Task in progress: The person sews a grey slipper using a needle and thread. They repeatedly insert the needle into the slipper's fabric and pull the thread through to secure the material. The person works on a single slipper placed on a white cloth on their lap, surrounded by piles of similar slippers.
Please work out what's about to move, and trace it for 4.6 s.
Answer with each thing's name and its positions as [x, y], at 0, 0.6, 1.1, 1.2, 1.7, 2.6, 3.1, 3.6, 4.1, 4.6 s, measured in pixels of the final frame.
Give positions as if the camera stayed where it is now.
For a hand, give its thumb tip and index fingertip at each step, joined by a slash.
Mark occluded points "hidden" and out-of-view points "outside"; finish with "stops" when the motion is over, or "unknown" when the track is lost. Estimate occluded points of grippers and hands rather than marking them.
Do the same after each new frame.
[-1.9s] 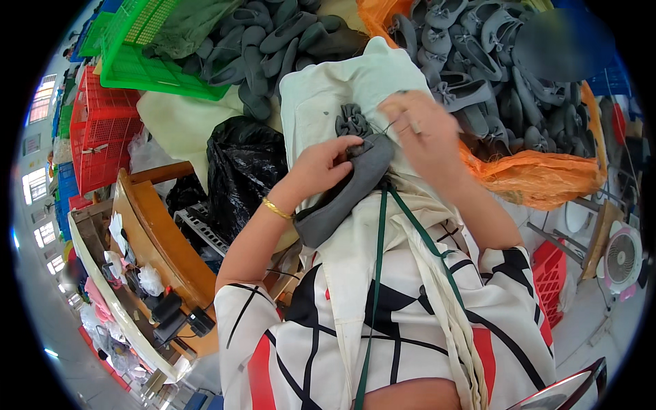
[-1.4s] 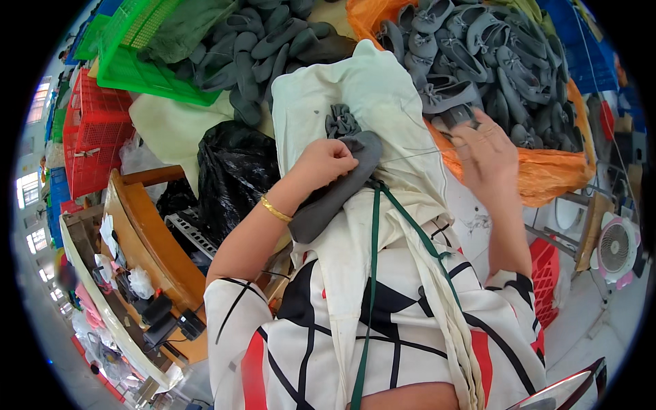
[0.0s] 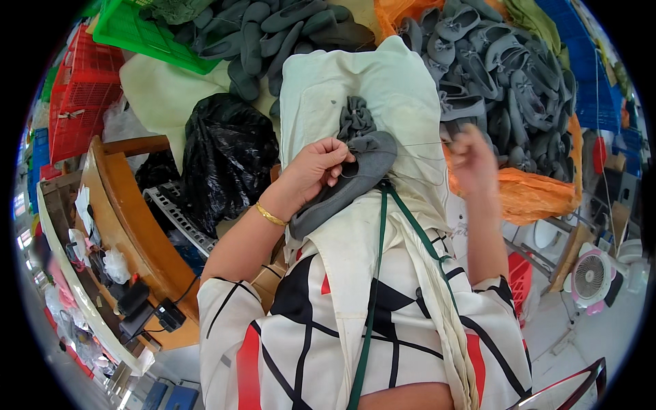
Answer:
sewing needle with thread: [452, 143] [556, 203] [563, 203] [575, 215] [460, 148] [367, 151] [374, 144] [578, 196] [581, 186] [594, 160]
left hand: [344, 146]/[345, 153] [345, 141]/[337, 153] [361, 154]/[342, 152] [362, 149]/[350, 143] [360, 138]/[359, 128] [361, 161]/[359, 163] [362, 160]/[361, 158] [364, 154]/[362, 151] [363, 149]/[359, 148] [364, 143]/[358, 141]
right hand: [469, 131]/[469, 133] [564, 202]/[561, 201] [567, 203]/[563, 202] [574, 215]/[572, 216] [470, 161]/[473, 151] [381, 155]/[380, 151] [387, 139]/[385, 139] [581, 198]/[579, 197] [589, 188]/[586, 188] [597, 163]/[594, 158]

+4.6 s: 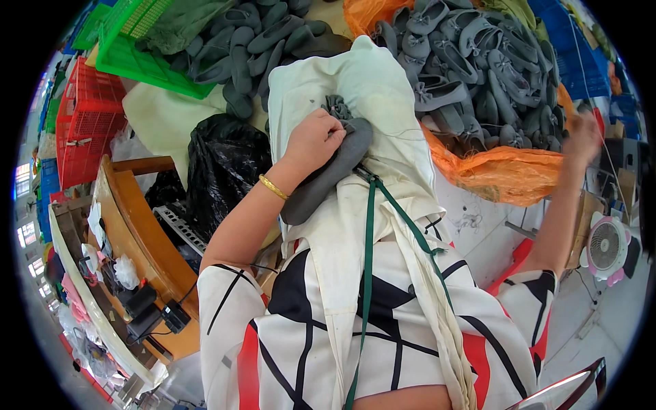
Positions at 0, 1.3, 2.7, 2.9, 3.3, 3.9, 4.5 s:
grey slipper with bow: [330, 172] [328, 174] [338, 174] [344, 172] [328, 139] [342, 129] hidden
sewing needle with thread: [579, 115] hidden [381, 151] [414, 131] hidden hidden [452, 113]
small metal scissors: [366, 175] [367, 143] [360, 171] stops
left hand: [342, 134]/[338, 133] [342, 134]/[343, 137] [344, 166]/[338, 167] [349, 171]/[343, 166] [327, 168]/[331, 159] [330, 132]/[339, 130] [383, 128]/[385, 79]
right hand: [582, 117]/[579, 113] [363, 150]/[377, 143] [386, 157]/[388, 151] [417, 140]/[414, 135] [372, 138]/[383, 145] [389, 127]/[391, 141] [459, 104]/[451, 101]

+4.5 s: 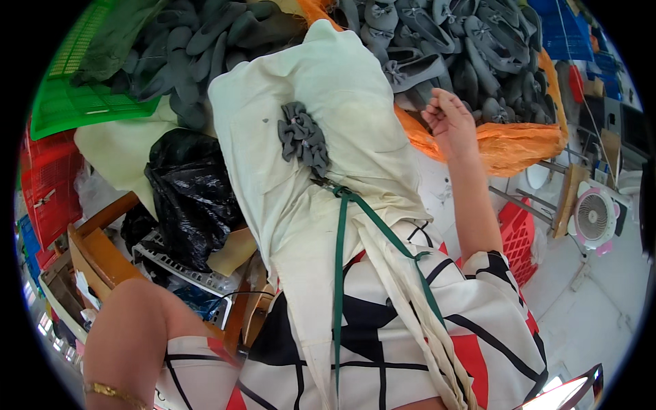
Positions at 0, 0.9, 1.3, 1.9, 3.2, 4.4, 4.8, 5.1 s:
grey fabric bow: hidden [288, 144] [281, 166] [291, 171] [300, 202] [306, 206] [312, 209] [312, 208]
sewing needle with thread: [432, 102] [345, 132] hidden hidden [308, 191] [310, 197] [312, 197] [308, 193]
left hand: [393, 387]/[403, 351] [277, 146]/[266, 146] [262, 173]/[257, 172] [291, 177]/[290, 165] [294, 207]/[294, 191] [303, 209]/[302, 198] [306, 212]/[306, 202] [310, 213]/[310, 202]
right hand: [440, 92]/[430, 88] [358, 136]/[346, 127] [307, 155]/[303, 147] [308, 171]/[304, 156] [327, 191]/[316, 189] [319, 199]/[320, 200] [317, 201]/[319, 200] [312, 201]/[308, 189]

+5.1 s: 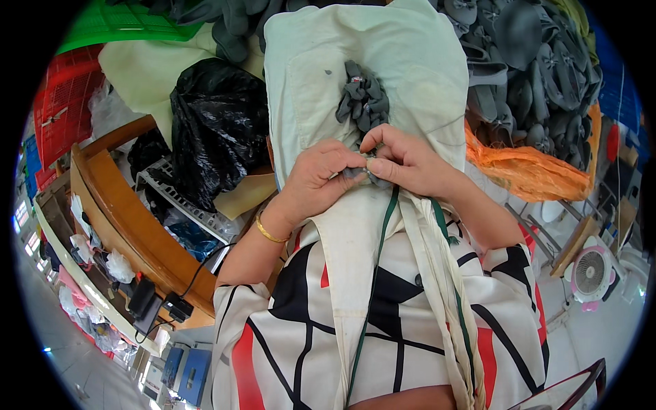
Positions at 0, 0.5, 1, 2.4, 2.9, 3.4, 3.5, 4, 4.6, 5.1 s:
grey slipper: hidden hidden hidden [317, 20] [307, 18] [309, 103] [322, 105] [324, 107] [333, 96] [341, 88]
grey fabric bow: [366, 172] [352, 159] [355, 135] [416, 53] [411, 59] [406, 36] [407, 32] [387, 61] [340, 122] [347, 113]
sewing needle with thread: [367, 156] [359, 153] [369, 151] [435, 41] [433, 45] [430, 30] [430, 28] [440, 48] [450, 72] [555, 206]
left hand: [362, 177]/[366, 166] [356, 165]/[360, 153] [356, 146]/[358, 130] [286, 41]/[289, 43] [283, 19]/[282, 18] [261, 103]/[264, 89] [280, 111]/[273, 97] [342, 119]/[341, 106] [336, 95]/[340, 98] [336, 79]/[346, 81]
right hand: [370, 166]/[366, 152] [372, 164]/[370, 155] [382, 160]/[386, 168] [432, 61]/[428, 43] [425, 70]/[423, 48] [419, 50]/[423, 35] [418, 48]/[423, 36] [394, 84]/[393, 82] [457, 91]/[453, 68] [563, 207]/[562, 205]

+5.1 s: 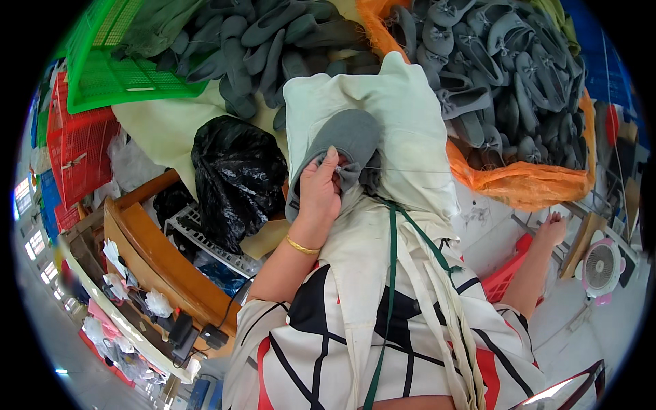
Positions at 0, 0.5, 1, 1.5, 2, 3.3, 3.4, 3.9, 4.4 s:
grey slipper: [336, 154] [339, 150] [334, 149] [334, 151] [332, 149] [329, 154] [321, 152] [368, 156] [354, 163]
sewing needle with thread: [555, 215] [421, 145] [356, 152] [358, 155] [355, 155] [459, 111] [545, 112] [524, 136] [398, 195]
left hand: [331, 147]/[340, 147] [347, 146]/[344, 140] [345, 151]/[341, 143] [348, 154]/[345, 145] [338, 148]/[340, 148] [341, 154]/[349, 153] [342, 150]/[348, 156] [375, 170]/[372, 165] [360, 194]/[351, 185]
right hand: [562, 215]/[561, 213] [427, 148]/[423, 145] [369, 161]/[364, 158] [365, 159]/[363, 160] [365, 162]/[362, 155] [471, 117]/[467, 117] [561, 119]/[559, 119] [524, 144]/[524, 136] [403, 196]/[411, 191]

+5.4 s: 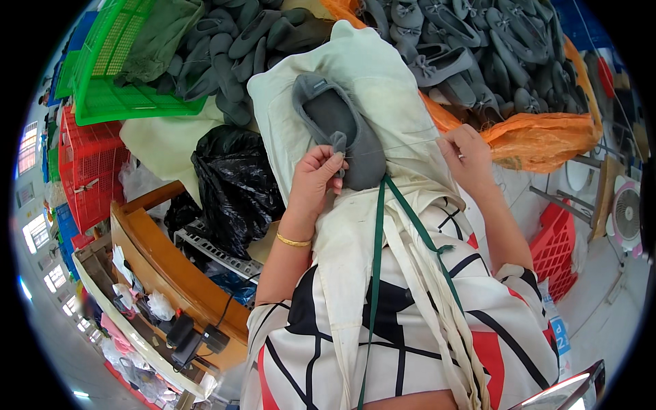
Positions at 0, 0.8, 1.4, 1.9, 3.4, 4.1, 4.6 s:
grey fabric bow: [337, 151] [339, 155] [340, 156] [353, 152] [351, 153] [333, 157] [323, 165]
sewing needle with thread: [437, 140] [347, 156] [346, 156] [360, 155] hidden hidden [326, 154]
left hand: [337, 155]/[339, 156] [330, 157]/[337, 152] [329, 156]/[336, 151] [346, 157]/[348, 153] [353, 158]/[352, 154] [332, 161]/[331, 158] [340, 168]/[338, 164]
right hand: [442, 142]/[448, 143] [366, 160]/[358, 155] [364, 161]/[356, 156] [364, 157]/[363, 160] [355, 152]/[353, 141] [348, 153]/[344, 152] [333, 154]/[339, 151]

